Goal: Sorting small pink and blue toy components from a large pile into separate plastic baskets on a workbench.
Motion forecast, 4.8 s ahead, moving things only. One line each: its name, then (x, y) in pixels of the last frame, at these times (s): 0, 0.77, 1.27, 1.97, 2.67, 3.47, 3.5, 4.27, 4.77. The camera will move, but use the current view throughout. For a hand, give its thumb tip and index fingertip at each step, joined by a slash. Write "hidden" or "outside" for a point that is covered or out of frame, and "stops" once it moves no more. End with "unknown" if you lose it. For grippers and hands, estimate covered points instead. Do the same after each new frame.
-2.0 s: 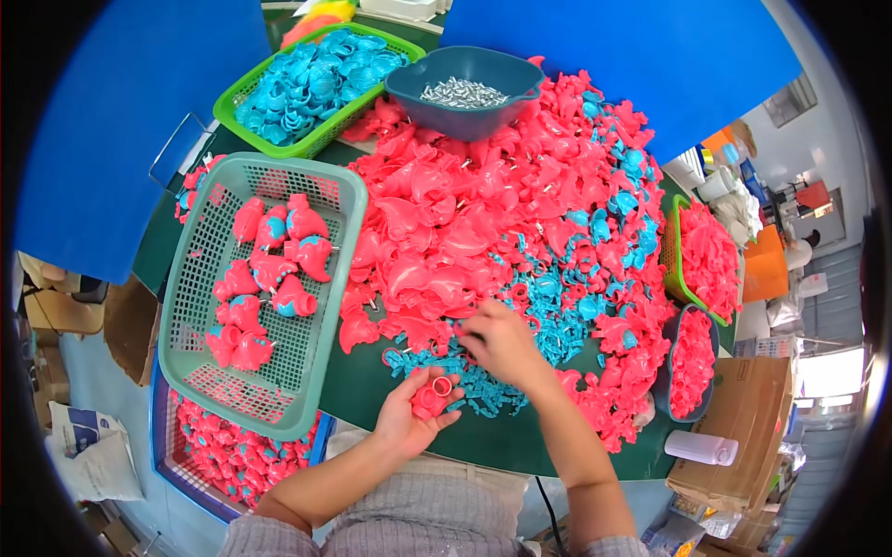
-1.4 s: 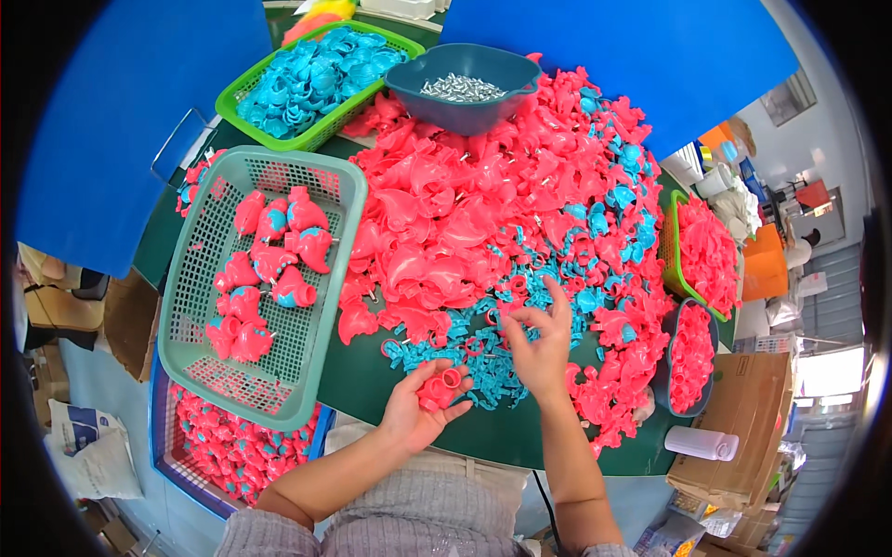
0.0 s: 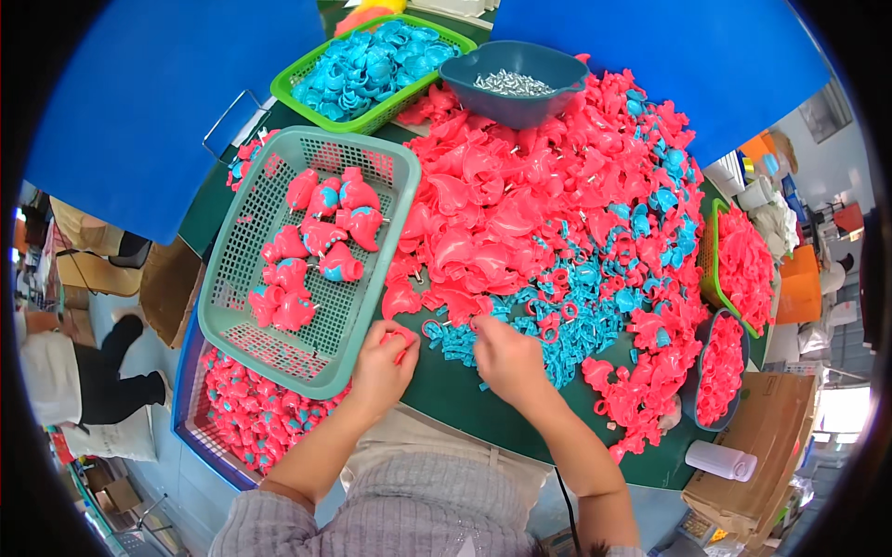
handful of small pink rings: (397, 344) (410, 323) (478, 334) (721, 370) hidden hidden hidden hidden hidden
handful of small pink rings: hidden hidden hidden hidden hidden hidden hidden (511, 311) (528, 303)
left hand: (422, 345)/(417, 342) (443, 324)/(432, 325) (478, 290)/(489, 300) (726, 382)/(730, 372) (723, 372)/(738, 344) (546, 329)/(555, 322) (535, 333)/(543, 325) (501, 328)/(511, 316) (526, 299)/(531, 296)
right hand: (483, 338)/(481, 334) (507, 311)/(516, 305) (575, 301)/(570, 305) (741, 388)/(746, 380) (730, 370)/(738, 356) (590, 349)/(600, 334) (578, 342)/(586, 327) (539, 327)/(551, 314) (588, 309)/(586, 306)

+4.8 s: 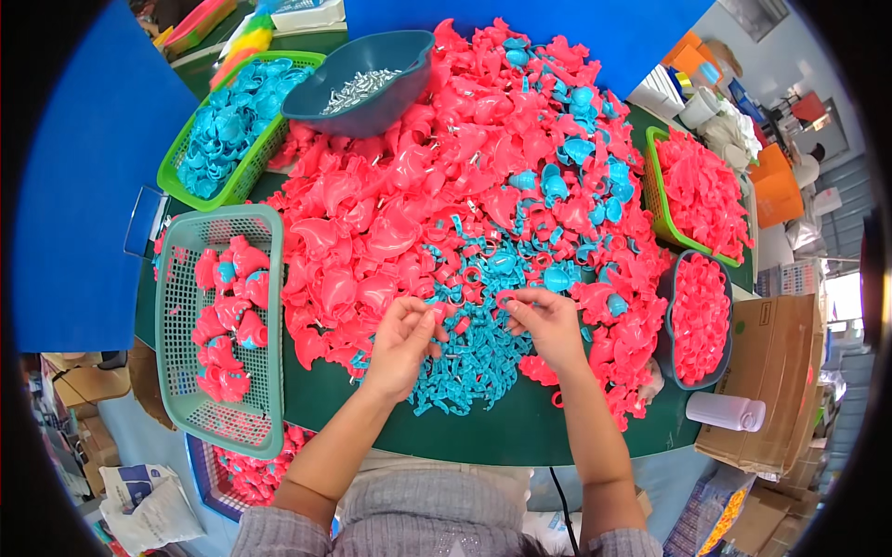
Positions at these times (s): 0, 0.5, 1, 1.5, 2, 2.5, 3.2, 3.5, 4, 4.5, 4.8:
handful of small pink rings: (433, 319) (440, 343) (478, 325) (517, 306) (554, 287) hidden hidden hidden hidden hidden hidden
left hand: (430, 316)/(436, 310) (426, 304)/(450, 303) (438, 282)/(437, 271) (429, 265)/(424, 260) (563, 290)/(560, 289) (736, 328)/(720, 292) (455, 303)/(451, 302) (445, 278)/(442, 268) (452, 274)/(444, 273) (434, 251)/(431, 248) (439, 270)/(435, 265)
right hand: (510, 303)/(509, 299) (459, 320)/(460, 297) (502, 279)/(497, 259) (468, 285)/(472, 285) (603, 293)/(600, 290) (725, 321)/(726, 314) (477, 302)/(481, 285) (499, 275)/(496, 259) (478, 256)/(476, 246) (493, 246)/(494, 246) (500, 254)/(493, 250)

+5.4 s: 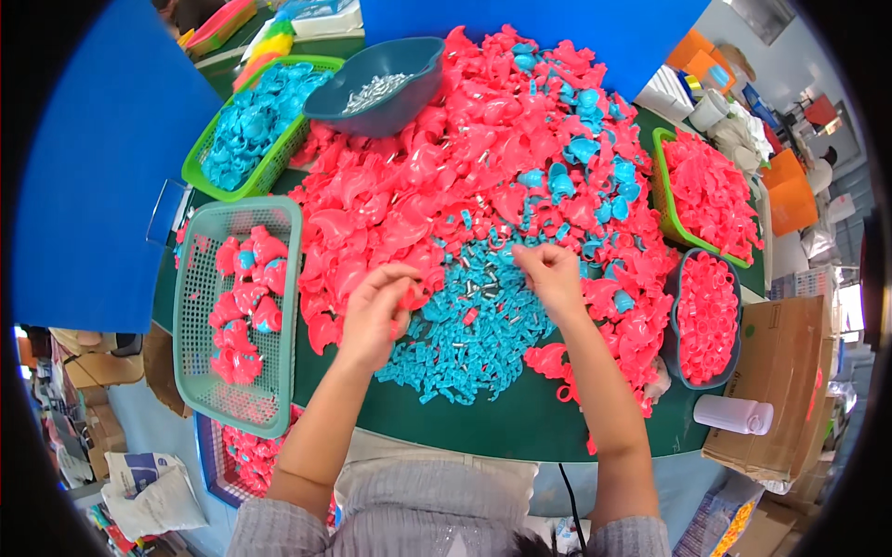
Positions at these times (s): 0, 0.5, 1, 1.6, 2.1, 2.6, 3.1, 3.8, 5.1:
handful of small pink rings: (414, 290) hidden hidden hidden (431, 303) (469, 287) hidden hidden hidden
handful of small pink rings: hidden hidden (550, 282) (524, 292) (501, 300) (509, 307) (718, 314) hidden hidden
pile of small blue plastic clips: (468, 331) (468, 331) (468, 331) (468, 331) (468, 331) (468, 331) (468, 331) (477, 312) (478, 310)
left hand: (403, 281)/(412, 283) (431, 350)/(429, 343) (428, 352)/(426, 348) (425, 329)/(419, 327) (423, 296)/(424, 302) (460, 285)/(461, 288) (697, 285)/(692, 287) (479, 381)/(482, 364) (427, 317)/(429, 318)
right hand: (512, 258)/(523, 270) (501, 295)/(506, 286) (540, 255)/(535, 239) (477, 313)/(473, 308) (502, 286)/(495, 289) (508, 289)/(504, 292) (710, 300)/(712, 301) (516, 332)/(517, 317) (478, 318)/(473, 306)

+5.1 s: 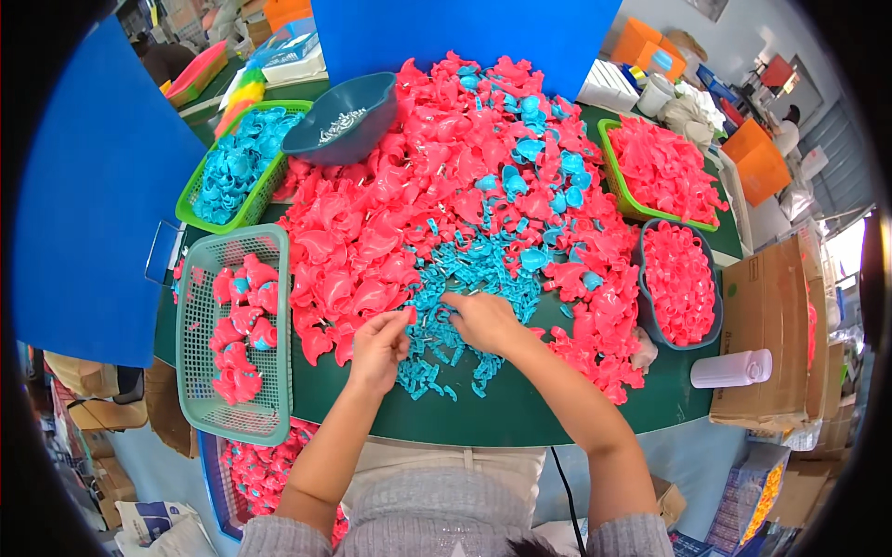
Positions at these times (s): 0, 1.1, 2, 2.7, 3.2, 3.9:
left hand: (406, 317)/(409, 319) (428, 309)/(439, 300) (509, 265)/(504, 260) (436, 220)/(423, 207) (432, 236)/(431, 229) (448, 243)/(451, 238)
right hand: (456, 315)/(450, 306) (469, 292)/(473, 284) (668, 254)/(676, 249) (556, 270)/(557, 259) (522, 267)/(522, 258) (525, 235)/(525, 237)

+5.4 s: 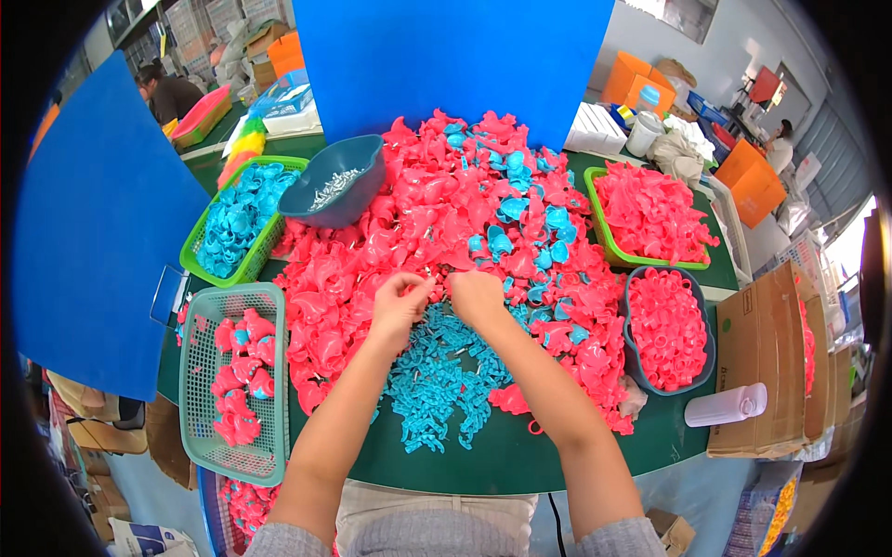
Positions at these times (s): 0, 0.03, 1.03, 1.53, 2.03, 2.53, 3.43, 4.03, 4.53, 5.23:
left hand: (419, 278)/(423, 273) (428, 281)/(427, 275) (430, 300)/(423, 291) (453, 276)/(450, 281) (670, 288)/(662, 290) (559, 300)/(560, 285) (354, 410)/(328, 385) (340, 406)/(326, 393) (348, 400)/(339, 394) (367, 377)/(362, 371)
right hand: (457, 292)/(458, 287) (456, 290)/(457, 286) (487, 270)/(485, 272) (584, 293)/(581, 287) (685, 306)/(688, 289) (694, 316)/(695, 311) (405, 366)/(400, 322) (385, 369)/(365, 351) (383, 366)/(369, 346) (402, 397)/(404, 377)

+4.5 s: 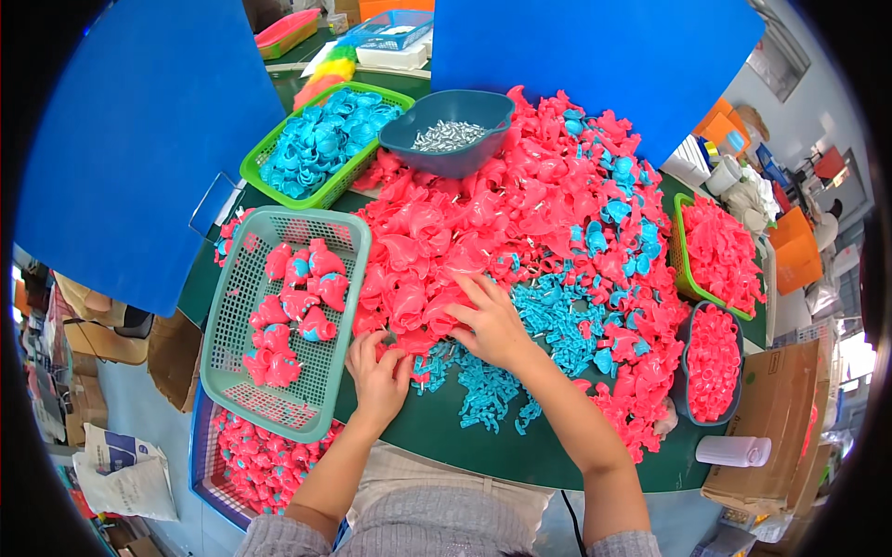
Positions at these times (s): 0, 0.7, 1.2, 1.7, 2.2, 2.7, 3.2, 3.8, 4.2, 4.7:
pile of small blue plastic clips: (516, 345) (527, 337) (524, 343) (534, 336) (545, 350) (545, 350) (545, 350) (545, 350) (543, 337) (551, 340)
handful of pink plastic shells: hidden hidden hidden (436, 314) (442, 308) (444, 287) (425, 204) (436, 241) hidden hidden
left hand: (408, 360)/(401, 352) (441, 341)/(440, 334) (418, 278)/(407, 264) (434, 380)/(423, 357) (407, 375)/(401, 356) (412, 343)/(411, 336) (386, 215)/(383, 211) (405, 288)/(401, 278) (452, 353)/(424, 324) (440, 326)/(438, 305)
right hand: (457, 333)/(450, 309) (473, 370)/(481, 350) (482, 370)/(492, 348) (483, 376)/(492, 347) (457, 332)/(449, 309) (464, 307)/(458, 277) (439, 213)/(441, 184) (436, 320)/(440, 313) (490, 360)/(495, 341) (486, 393)/(511, 347)

